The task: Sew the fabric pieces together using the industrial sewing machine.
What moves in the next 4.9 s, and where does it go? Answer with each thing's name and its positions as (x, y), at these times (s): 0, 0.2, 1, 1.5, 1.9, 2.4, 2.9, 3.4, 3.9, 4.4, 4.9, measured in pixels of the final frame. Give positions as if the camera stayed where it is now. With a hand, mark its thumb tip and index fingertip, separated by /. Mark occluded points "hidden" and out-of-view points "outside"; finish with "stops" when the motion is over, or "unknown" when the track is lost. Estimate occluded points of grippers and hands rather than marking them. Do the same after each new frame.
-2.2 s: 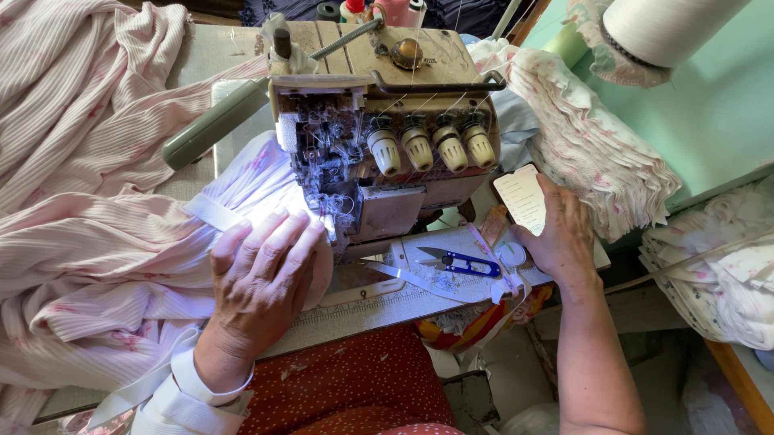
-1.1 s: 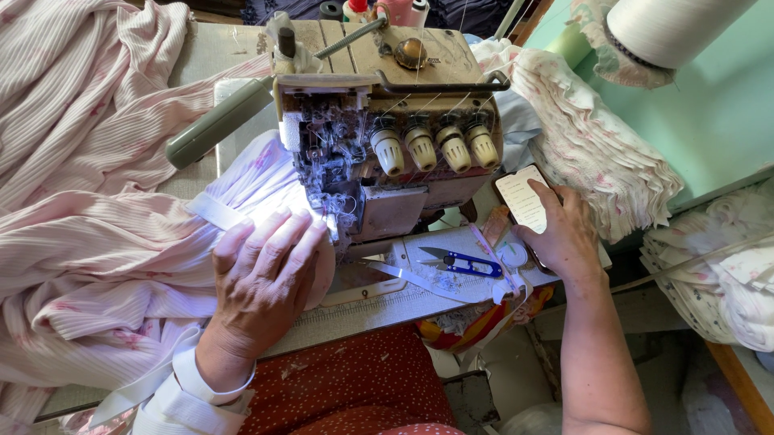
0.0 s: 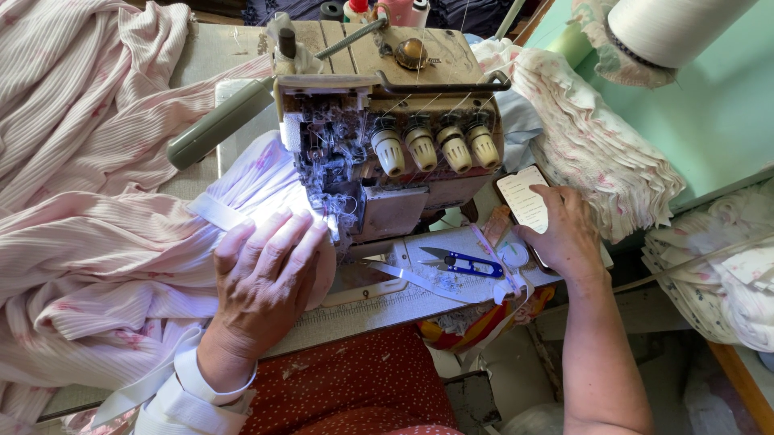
right hand: (518, 229)/(535, 189) (518, 229)/(536, 186) (517, 230)/(538, 191) (517, 229)/(539, 193) (518, 229)/(539, 195) (518, 229)/(539, 199) (518, 230)/(537, 207) (518, 229)/(537, 210) (518, 229)/(537, 211) (518, 229)/(538, 201) (514, 228)/(529, 186)

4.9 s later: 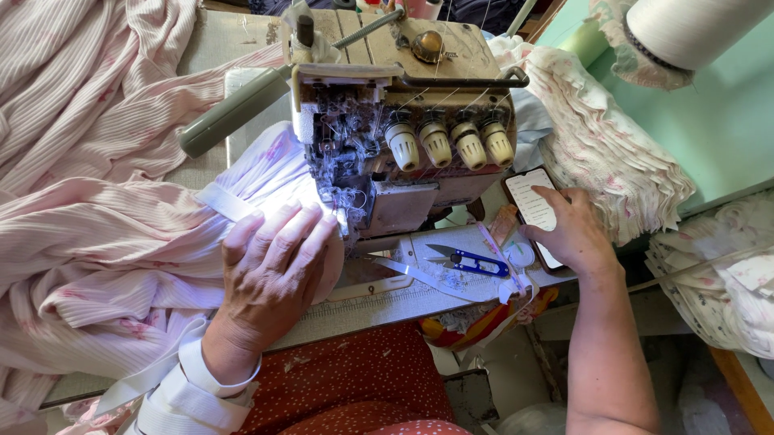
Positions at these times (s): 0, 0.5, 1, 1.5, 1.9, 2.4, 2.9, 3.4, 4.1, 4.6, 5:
right hand: (522, 228)/(538, 186) (521, 229)/(541, 181) (521, 228)/(540, 183) (521, 229)/(538, 181) (520, 228)/(537, 182) (522, 227)/(538, 187) (522, 228)/(537, 189) (520, 228)/(542, 181) (530, 224)/(560, 185) (597, 227)/(584, 214) (581, 227)/(572, 216)

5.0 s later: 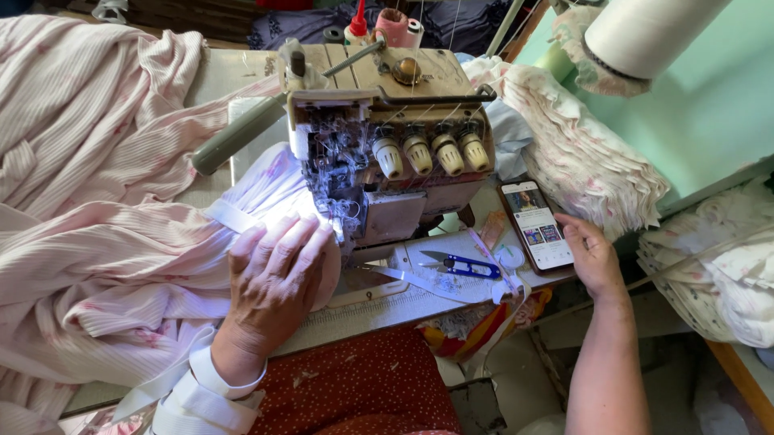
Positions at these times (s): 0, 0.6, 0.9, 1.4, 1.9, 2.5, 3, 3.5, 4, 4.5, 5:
pink ribbed fabric piece: (180, 255) (180, 255) (180, 255) (180, 255) (180, 255) (180, 255) (180, 255) (180, 255) (194, 270) (249, 300) (264, 360)
white elastic band: (233, 217) (233, 217) (233, 217) (233, 217) (233, 217) (233, 217) (233, 217) (233, 217) (233, 217) (272, 273) (290, 320)
right hand: (566, 229)/(558, 218) (556, 213)/(544, 203) (546, 201)/(533, 197) (545, 201)/(532, 199) (541, 200)/(533, 197) (424, 316)/(413, 310) (374, 307)/(367, 300) (368, 300)/(363, 300) (323, 287)/(324, 267) (305, 317)/(310, 323) (274, 404)/(269, 404)

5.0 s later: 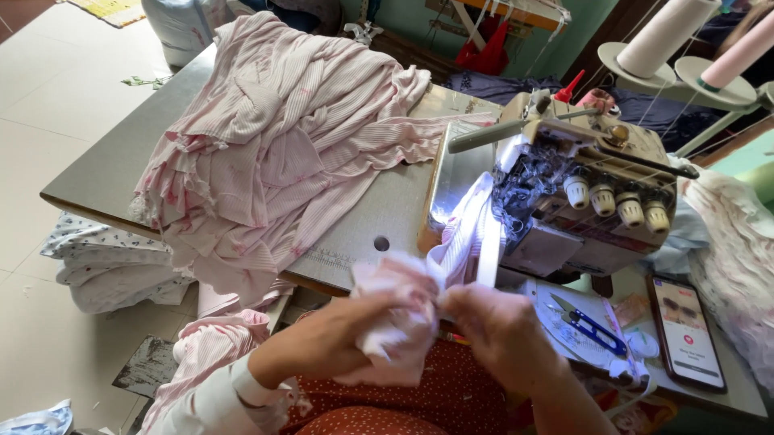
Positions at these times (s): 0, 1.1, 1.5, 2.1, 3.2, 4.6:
pink ribbed fabric piece: (411, 302) (388, 230) (393, 232) (391, 235) (392, 235) (385, 234)
white elastic band: (489, 256) (394, 241) (399, 244) (397, 247) stops
left hand: (385, 358)/(421, 317) (340, 218)/(364, 207) (338, 223)/(366, 208) (348, 235)/(361, 215) (346, 232)/(364, 214) (334, 229)/(364, 215)
right hand: (442, 314)/(436, 313) (662, 301)/(707, 288) (643, 296)/(692, 273) (641, 301)/(692, 272) (644, 297)/(703, 281) (648, 298)/(706, 276)

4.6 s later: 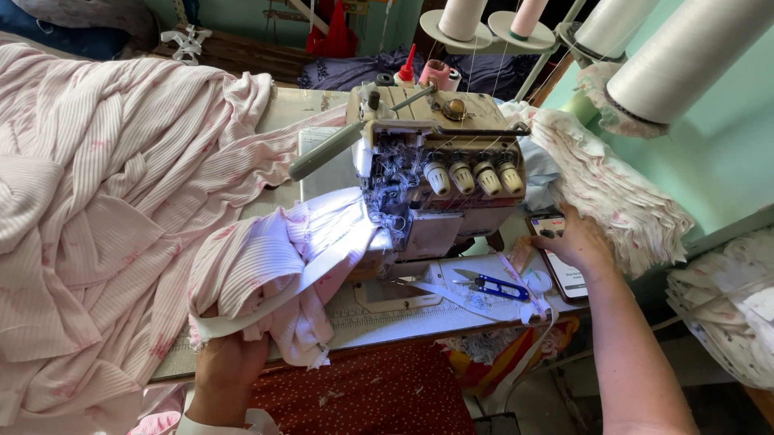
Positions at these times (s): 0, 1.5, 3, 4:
pink ribbed fabric piece: (276, 268) (275, 269) (287, 271) (254, 277)
white elastic band: (288, 291) (292, 289) hidden (374, 293)
left hand: (203, 296)/(239, 262) (216, 292)/(244, 256) (277, 325)/(281, 264) (318, 323)/(314, 287)
right hand: (529, 239)/(564, 203) (527, 235)/(561, 210) (321, 307)/(313, 305) (367, 341)/(363, 344)

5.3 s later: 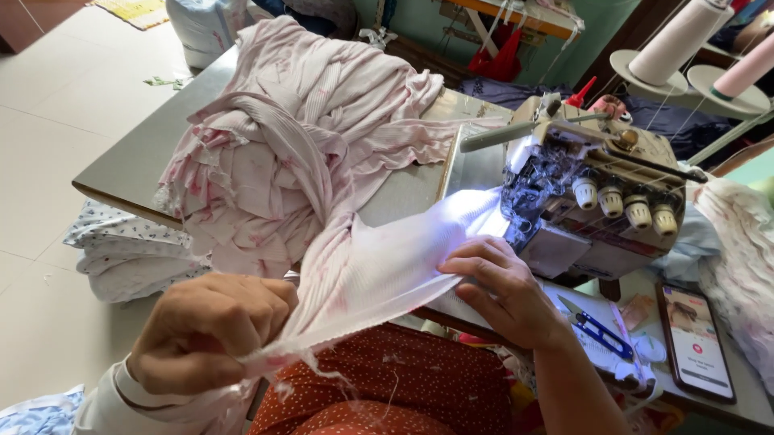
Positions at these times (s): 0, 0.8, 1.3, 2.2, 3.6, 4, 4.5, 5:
pink ribbed fabric piece: (363, 266) (424, 243) (437, 241) (416, 207) (424, 251) (423, 250) (430, 251) (439, 277)
white elastic band: (405, 302) (503, 274) (504, 273) (493, 225) (478, 285) (488, 283) (511, 266) (504, 301)
left hand: (242, 378)/(233, 368) (466, 279)/(469, 272) (464, 252)/(475, 245) (467, 183)/(457, 184) (441, 362)/(422, 373) (453, 374)/(442, 375) (508, 366)/(490, 359) (480, 276)/(496, 245)
right hand: (458, 287)/(441, 272) (481, 349)/(478, 338) (494, 350)/(490, 340) (509, 237)/(503, 232) (738, 357)/(711, 333) (597, 357)/(597, 327) (463, 416)/(460, 413) (485, 422)/(478, 416)

